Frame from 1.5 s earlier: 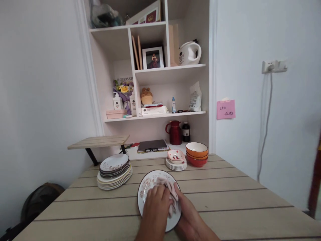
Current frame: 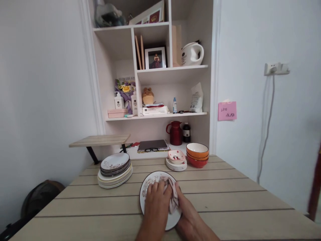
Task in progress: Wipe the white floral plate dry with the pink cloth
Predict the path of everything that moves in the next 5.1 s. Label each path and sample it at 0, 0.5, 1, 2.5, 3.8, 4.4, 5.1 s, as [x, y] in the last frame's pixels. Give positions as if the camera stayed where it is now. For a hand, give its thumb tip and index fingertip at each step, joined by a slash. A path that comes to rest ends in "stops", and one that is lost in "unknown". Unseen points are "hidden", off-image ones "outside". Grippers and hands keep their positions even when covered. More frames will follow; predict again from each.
white floral plate with dark rim: [161, 200] [168, 193] [166, 197] [165, 199] [160, 203] [162, 200] [167, 195]
pink cloth: [171, 194] [171, 195] [160, 185] [163, 186] [172, 190] [175, 201] [161, 189]
left hand: [165, 192]/[170, 186] [166, 199]/[169, 191] [157, 187]/[158, 182] [160, 189]/[161, 181] [168, 193]/[169, 181] [172, 201]/[171, 192] [155, 195]/[155, 187]
right hand: [173, 181]/[159, 185] [180, 178]/[168, 183] [178, 179]/[165, 182] [176, 181]/[165, 184] [174, 181]/[161, 183] [173, 182]/[163, 186] [180, 179]/[165, 182]

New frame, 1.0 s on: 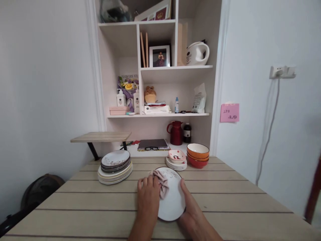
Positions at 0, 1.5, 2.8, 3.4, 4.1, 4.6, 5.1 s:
white floral plate with dark rim: [167, 194] [166, 196] [160, 200] [162, 197] [168, 193] [164, 194] [164, 195]
pink cloth: [160, 183] [164, 183] [173, 188] [175, 198] [161, 186] [177, 192] [169, 175]
left hand: [157, 185]/[158, 179] [161, 187]/[161, 178] [168, 191]/[169, 179] [172, 199]/[171, 190] [155, 192]/[156, 184] [173, 199]/[175, 189] [161, 178]/[163, 174]

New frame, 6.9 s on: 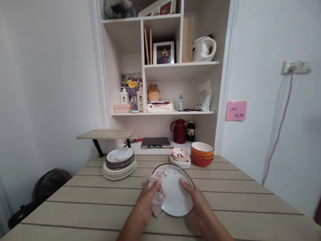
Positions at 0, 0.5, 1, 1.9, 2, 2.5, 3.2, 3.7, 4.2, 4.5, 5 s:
white floral plate with dark rim: [173, 190] [175, 186] [167, 182] [166, 176] [166, 174] [166, 175] [169, 180] [161, 175] [167, 182] [169, 174] [172, 181]
pink cloth: [156, 194] [159, 194] [151, 187] [156, 189] [157, 189] [152, 185] [155, 186] [149, 185] [151, 184] [158, 190] [156, 186]
left hand: [161, 180]/[163, 177] [164, 182]/[164, 177] [155, 176]/[153, 172] [159, 178]/[159, 175] [160, 179]/[160, 175] [156, 177]/[151, 173] [160, 179]/[159, 174] [154, 176]/[151, 172] [156, 178]/[153, 174] [161, 180]/[160, 174] [162, 182]/[158, 177]

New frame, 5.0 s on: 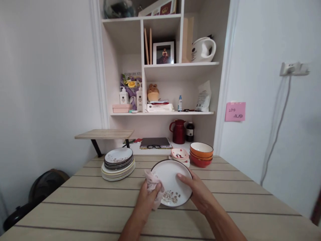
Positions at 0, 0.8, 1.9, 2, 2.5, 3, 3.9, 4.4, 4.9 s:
white floral plate with dark rim: [171, 183] [165, 178] [177, 173] [179, 174] [162, 193] [166, 189] [172, 186] [182, 182] [184, 181]
pink cloth: [154, 187] [154, 191] [167, 203] [161, 198] [139, 176] [154, 185] [149, 197] [150, 191] [154, 204]
left hand: [160, 184]/[156, 178] [158, 181]/[158, 176] [175, 199]/[173, 194] [167, 190]/[166, 190] [151, 179]/[145, 177] [156, 183]/[151, 170] [143, 172]/[138, 169] [150, 158]/[144, 152] [162, 193]/[159, 184]
right hand: [178, 174]/[175, 166] [174, 174]/[171, 169] [187, 171]/[181, 169] [188, 172]/[182, 170] [171, 181]/[164, 183] [175, 182]/[168, 183] [181, 181]/[177, 182] [189, 180]/[188, 179] [191, 179]/[190, 179]

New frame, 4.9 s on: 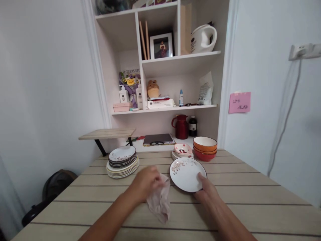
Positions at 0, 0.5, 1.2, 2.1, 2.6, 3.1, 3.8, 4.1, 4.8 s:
white floral plate with dark rim: [188, 175] [186, 175] hidden [184, 177] [182, 177] [182, 178] [181, 178] stops
pink cloth: [160, 198] [157, 191] [142, 184] [140, 204] [137, 200] [138, 196] [141, 202] [142, 203] [146, 200]
left hand: [166, 188]/[163, 179] [164, 226]/[162, 198] [134, 143]/[141, 140] outside/[155, 240] [131, 183]/[137, 167] [138, 215]/[142, 217] [135, 193]/[136, 196] [139, 191]/[146, 183] [158, 222]/[156, 195]

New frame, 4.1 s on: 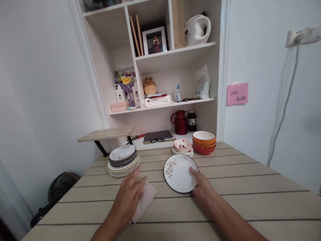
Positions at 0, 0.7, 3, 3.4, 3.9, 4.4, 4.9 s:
white floral plate with dark rim: [181, 173] [179, 175] [179, 174] [168, 184] [173, 173] [173, 174] [172, 178]
pink cloth: [144, 200] [148, 197] [159, 212] [147, 182] [173, 171] [180, 183] [168, 182]
left hand: [140, 189]/[147, 181] [160, 217]/[157, 192] [157, 232]/[159, 210] [144, 190]/[145, 179] [176, 196]/[184, 171] [172, 196]/[186, 184] [174, 209]/[174, 184]
right hand: [188, 168]/[188, 167] [187, 168]/[186, 167] [186, 169]/[186, 168] [175, 174]/[173, 173] [183, 163]/[175, 165] [183, 164]/[173, 166] [182, 165]/[177, 165]

